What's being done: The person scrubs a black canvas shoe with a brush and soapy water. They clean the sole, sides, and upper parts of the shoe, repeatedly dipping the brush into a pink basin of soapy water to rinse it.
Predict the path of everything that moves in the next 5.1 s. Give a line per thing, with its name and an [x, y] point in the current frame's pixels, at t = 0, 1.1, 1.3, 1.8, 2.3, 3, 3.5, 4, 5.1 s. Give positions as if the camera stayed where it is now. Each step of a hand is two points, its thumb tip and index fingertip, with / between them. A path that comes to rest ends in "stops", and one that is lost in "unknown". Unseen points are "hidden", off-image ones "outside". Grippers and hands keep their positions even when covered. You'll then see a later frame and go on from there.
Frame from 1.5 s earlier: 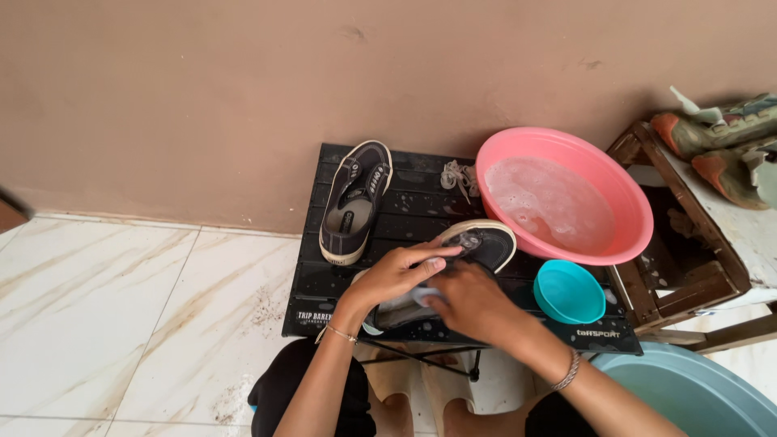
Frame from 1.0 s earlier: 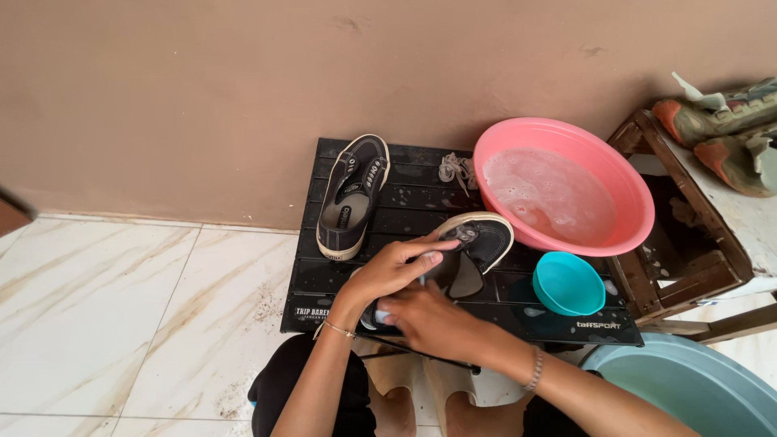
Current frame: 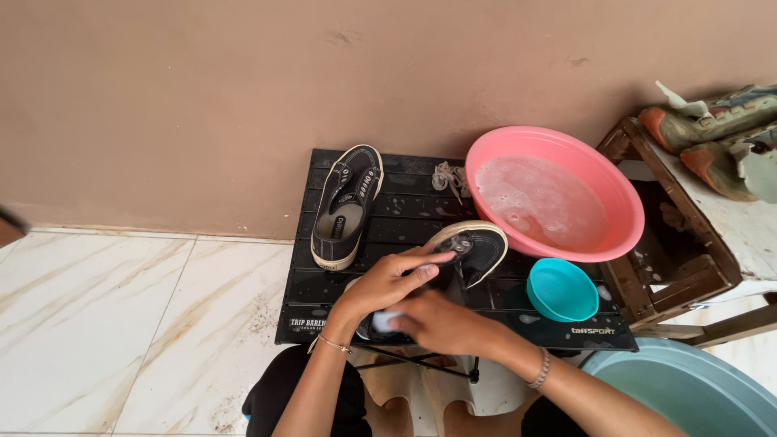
black canvas shoe: [435, 277] [409, 278] [414, 280] [407, 275] [409, 277] [410, 275] [402, 276] [402, 276] [404, 283]
pale blue scrub brush: [387, 320] [474, 241] [435, 262] [431, 250] [436, 239] [436, 237] [443, 247] [434, 260] [427, 264]
left hand: [439, 268]/[456, 250] [395, 236]/[401, 236] [412, 227]/[413, 234] [405, 266]/[392, 270] [394, 256]/[395, 267] [406, 273]/[395, 266] [407, 300]/[435, 288] [394, 307]/[422, 306] [394, 270]/[398, 273]
right hand: [394, 323]/[382, 328] [473, 236]/[482, 240] [428, 270]/[443, 266] [425, 264]/[437, 261] [426, 246]/[435, 243] [428, 245]/[430, 244] [439, 257]/[439, 251] [429, 278]/[434, 275] [427, 275]/[426, 272]

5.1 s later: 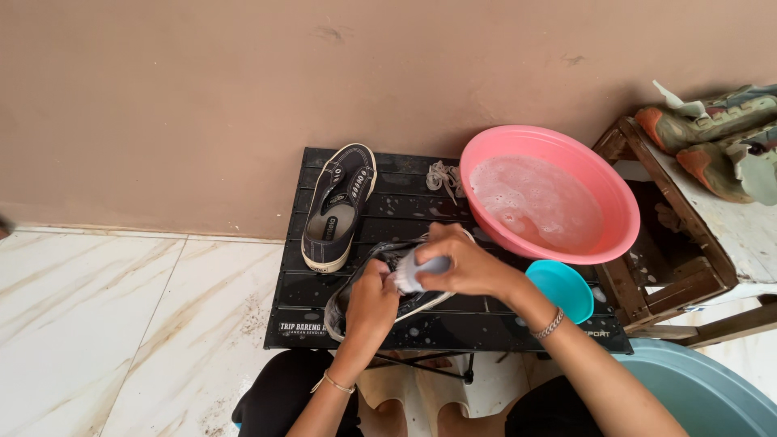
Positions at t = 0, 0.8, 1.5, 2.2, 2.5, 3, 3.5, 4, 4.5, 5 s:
pale blue scrub brush: [419, 268] [428, 256] [429, 254] [415, 254] [413, 258] [426, 247] [442, 243] [434, 259] [429, 261] [444, 257]
left hand: [386, 274]/[390, 277] [386, 272]/[389, 276] [391, 272]/[389, 273] [382, 285]/[365, 258] [382, 285]/[370, 259] [385, 283]/[377, 254] [389, 288]/[378, 258] [389, 273]/[381, 257] [373, 267]/[366, 254] [386, 274]/[386, 266]
right hand: [419, 279]/[418, 277] [426, 268]/[421, 263] [423, 266]/[418, 257] [408, 261]/[415, 256] [399, 266]/[406, 259] [420, 249]/[428, 242] [435, 243]/[442, 237] [419, 266]/[423, 263] [422, 272]/[423, 264] [435, 261]/[444, 256]

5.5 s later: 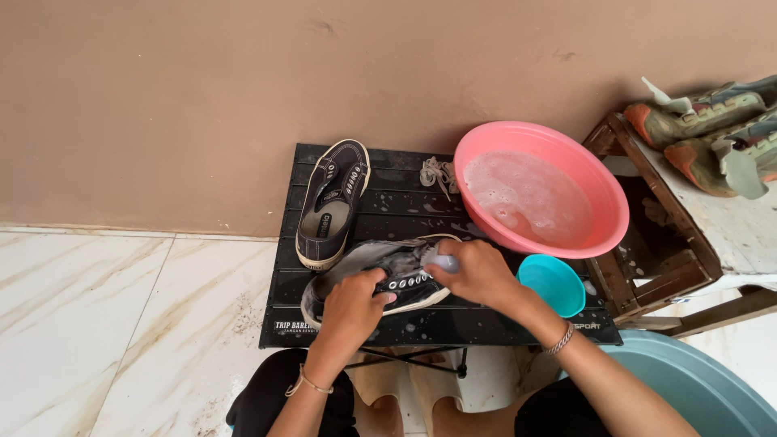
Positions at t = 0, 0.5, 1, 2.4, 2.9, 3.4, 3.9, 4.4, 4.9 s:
black canvas shoe: [384, 280] [393, 271] [395, 269] [416, 264] stops
pale blue scrub brush: [441, 261] [416, 292] [438, 269] [447, 276] [466, 240] [465, 237] [428, 284] [420, 287] [425, 270]
left hand: [391, 299]/[388, 281] [392, 268]/[391, 273] [393, 255]/[397, 263] [411, 270]/[400, 284] [399, 264]/[390, 279] [408, 262]/[396, 275] [408, 263]/[399, 279] [399, 260]/[404, 273] [395, 266]/[401, 279]
right hand: [428, 271]/[441, 264] [400, 302]/[408, 300] [420, 280]/[433, 272] [429, 303]/[437, 276] [451, 252]/[463, 235] [452, 246]/[466, 232] [413, 306]/[417, 281] [405, 308]/[408, 287] [414, 286]/[417, 271]

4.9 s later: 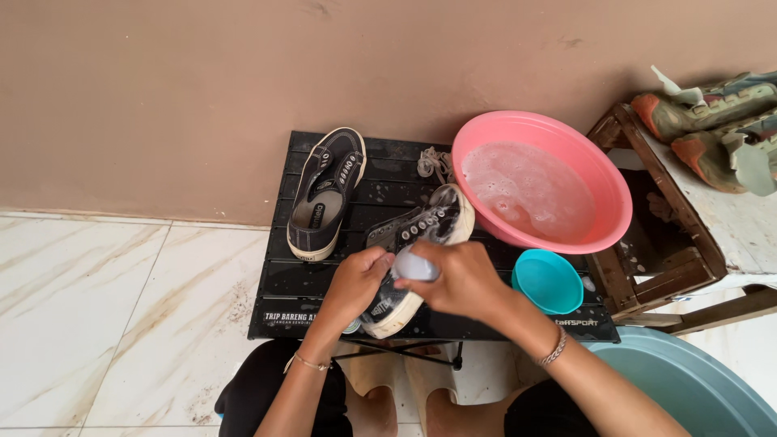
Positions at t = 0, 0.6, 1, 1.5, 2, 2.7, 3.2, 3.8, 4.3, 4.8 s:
pale blue scrub brush: [415, 265] [401, 284] [422, 234] [453, 222] [445, 238] [434, 250] [424, 277] [396, 316] [382, 317] [383, 321]
left hand: [387, 259]/[393, 272] [367, 235]/[397, 267] [376, 236]/[393, 253] [389, 261]/[386, 257] [375, 251]/[372, 250] [374, 248]/[372, 247] [388, 262]/[380, 254] [389, 271]/[399, 264] [389, 258]/[384, 280] [371, 245]/[398, 276]
right hand: [403, 281]/[407, 266] [388, 303]/[384, 287] [403, 249]/[409, 227] [441, 233]/[452, 216] [429, 248]/[441, 229] [423, 264]/[434, 244] [408, 292]/[425, 273] [388, 336]/[404, 322] [372, 342]/[372, 342] [378, 373]/[375, 367]

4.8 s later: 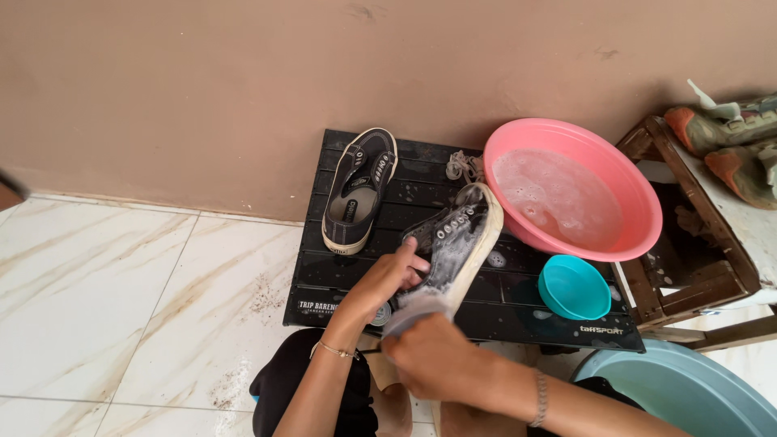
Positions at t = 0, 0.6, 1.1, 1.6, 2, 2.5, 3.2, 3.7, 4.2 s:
black canvas shoe: [449, 250] [436, 246] [431, 240] [424, 239] [431, 241] [441, 247] stops
pale blue scrub brush: [415, 313] [469, 270] [431, 315] [441, 308] [477, 256] [423, 322] [485, 226] [476, 236] [484, 231]
left hand: [409, 239]/[430, 271] [420, 261]/[413, 268] [408, 243]/[401, 265] [399, 229]/[389, 252] [411, 240]/[410, 253] [421, 251]/[416, 261] [417, 251]/[417, 256] [415, 255]/[411, 260] [431, 252]/[420, 268]
right hand: [410, 363]/[407, 357] [440, 305]/[456, 299] [399, 346]/[409, 341] [412, 337]/[424, 339] [457, 266]/[480, 255] [408, 340]/[420, 324] [467, 235]/[484, 221] [459, 246]/[473, 232] [464, 237]/[482, 225]

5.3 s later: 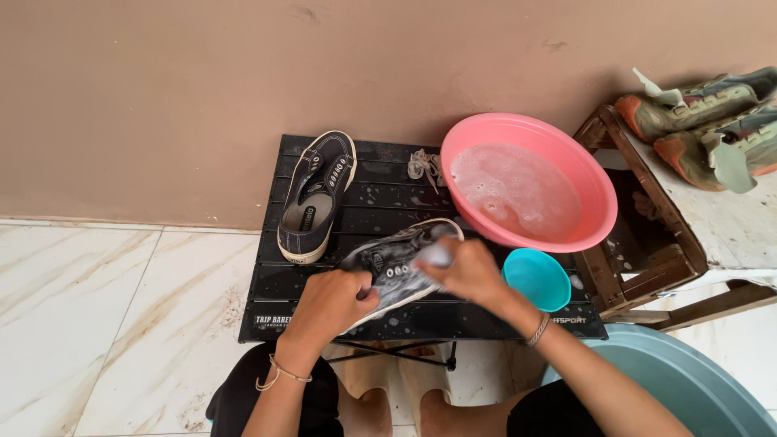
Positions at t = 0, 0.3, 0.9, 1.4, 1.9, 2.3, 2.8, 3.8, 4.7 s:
black canvas shoe: [388, 273] [386, 272] [385, 276] [386, 274] [383, 278] [375, 283] [358, 296] [355, 271] [370, 255]
pale blue scrub brush: [435, 255] [424, 259] [439, 241] [462, 221] [506, 202] [496, 195] [436, 235] [470, 228] [492, 221]
left hand: [374, 293]/[355, 306] [393, 283]/[380, 270] [382, 276]/[371, 256] [384, 282]/[381, 258] [411, 290]/[394, 267] [374, 266]/[381, 241] [417, 303]/[393, 254] [377, 283]/[397, 258] [387, 275]/[412, 267]
right hand: [414, 268]/[431, 257] [405, 273]/[419, 261] [422, 252]/[440, 236] [439, 227]/[458, 216] [493, 211]/[511, 197] [476, 202]/[487, 187] [423, 249]/[436, 236] [450, 237]/[461, 232] [474, 223]/[484, 221]

